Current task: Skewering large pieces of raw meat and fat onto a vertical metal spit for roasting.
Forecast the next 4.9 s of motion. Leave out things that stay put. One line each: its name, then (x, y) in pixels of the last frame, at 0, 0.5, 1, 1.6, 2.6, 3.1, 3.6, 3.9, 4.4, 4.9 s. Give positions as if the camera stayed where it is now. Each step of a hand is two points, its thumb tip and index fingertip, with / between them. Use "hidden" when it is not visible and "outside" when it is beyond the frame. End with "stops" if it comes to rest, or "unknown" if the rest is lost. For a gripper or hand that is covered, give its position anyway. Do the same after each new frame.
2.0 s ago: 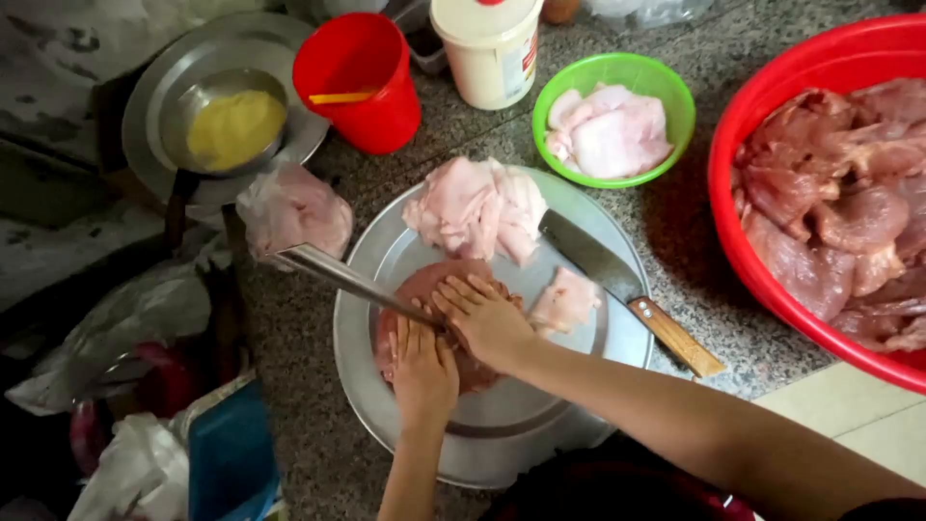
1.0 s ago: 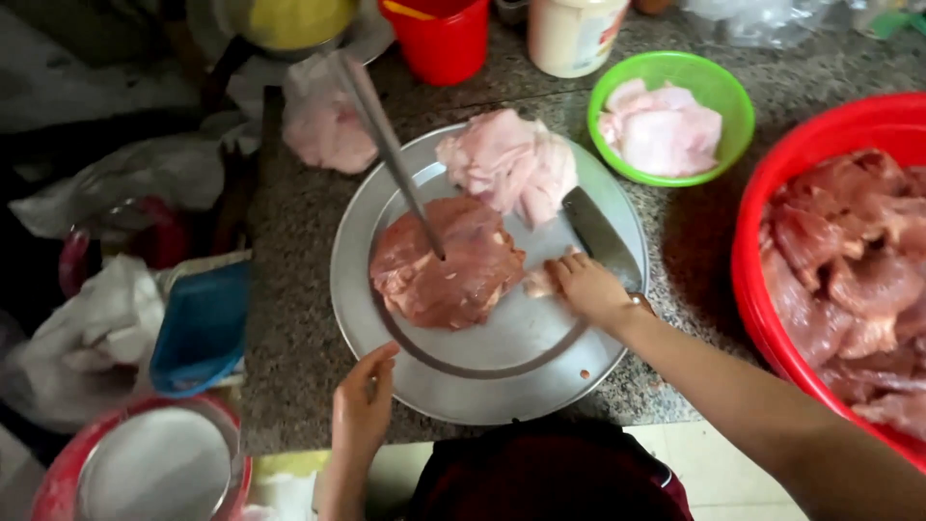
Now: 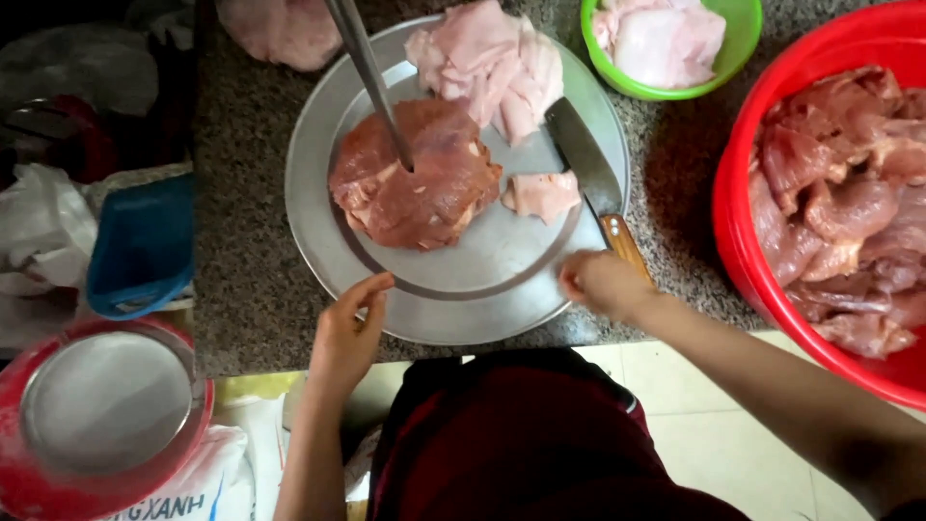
pale pink slice of fat: (543, 195) (543, 195) (543, 195) (543, 195) (527, 193) (548, 128) (425, 106) (271, 6) outside (372, 89)
left hand: (380, 298)/(390, 275) (374, 306)/(386, 285) (380, 306)/(390, 280) (319, 329)/(325, 299) (410, 290)/(420, 267) (444, 249)/(457, 233) (352, 134)/(379, 149) outside outside (338, 70)/(332, 79)
right hand: (566, 294)/(569, 290) (616, 331)/(621, 314) (616, 316)/(623, 315) (412, 176)/(411, 174) (533, 200)/(544, 192) (570, 96)/(557, 103) (493, 13)/(468, 2) outside outside (403, 41)/(400, 43)

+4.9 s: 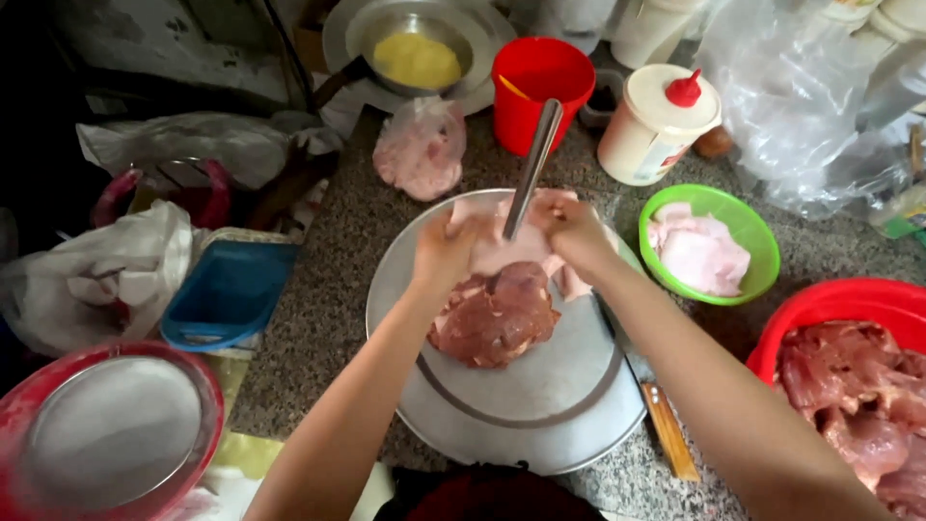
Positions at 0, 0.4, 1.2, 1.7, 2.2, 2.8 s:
pale pink slice of fat: (503, 239) (493, 276) (482, 276) (488, 266) (495, 273) (527, 292)
left hand: (483, 220)/(468, 223) (469, 263)/(476, 254) (485, 318)/(482, 288) (485, 292)/(486, 275) (488, 307)/(487, 288) (579, 388)/(602, 379)
right hand: (531, 214)/(527, 214) (512, 255)/(514, 253) (501, 285)/(521, 271) (512, 315)/(506, 289) (511, 316)/(508, 295) outside

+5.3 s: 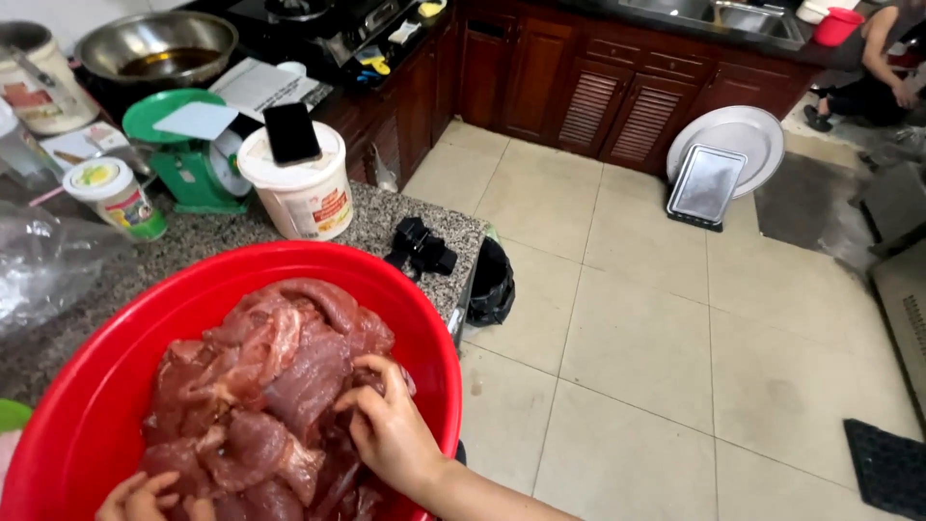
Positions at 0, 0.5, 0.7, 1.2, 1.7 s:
right hand: (361, 412)/(341, 406) (382, 407)/(362, 382) (383, 407)/(362, 381) (384, 400)/(366, 378) (366, 398)/(361, 380)

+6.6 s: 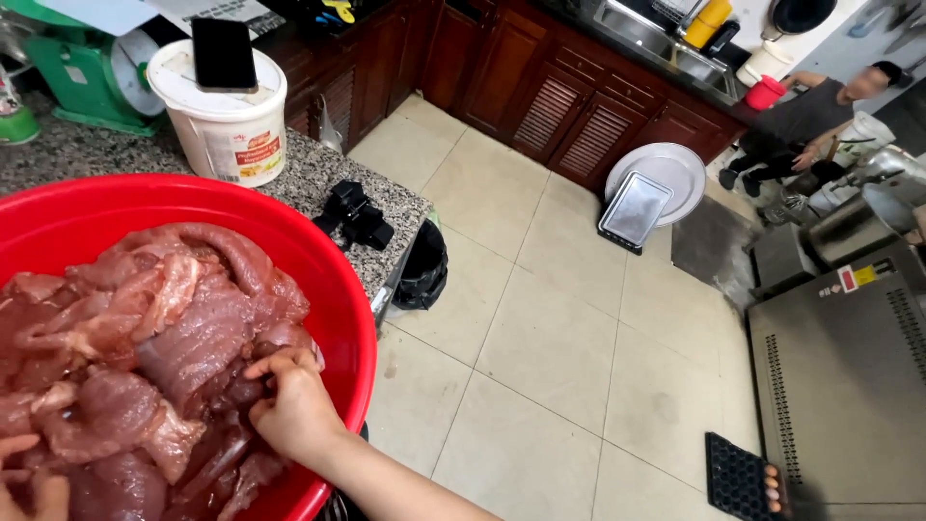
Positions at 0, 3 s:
right hand: (271, 408)/(247, 377) (230, 406)/(211, 394)

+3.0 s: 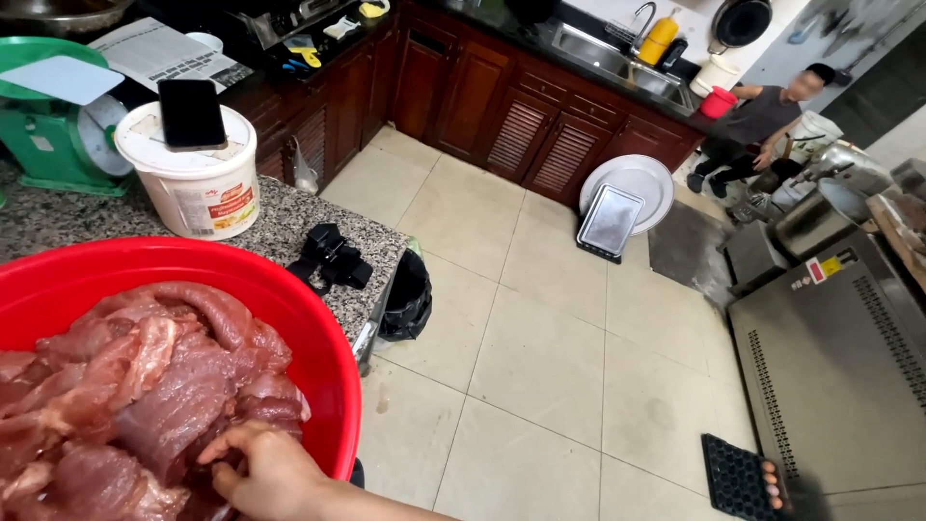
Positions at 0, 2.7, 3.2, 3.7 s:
right hand: (223, 473)/(203, 463) (237, 452)/(213, 452) (232, 451)/(211, 451) (238, 447)/(219, 446)

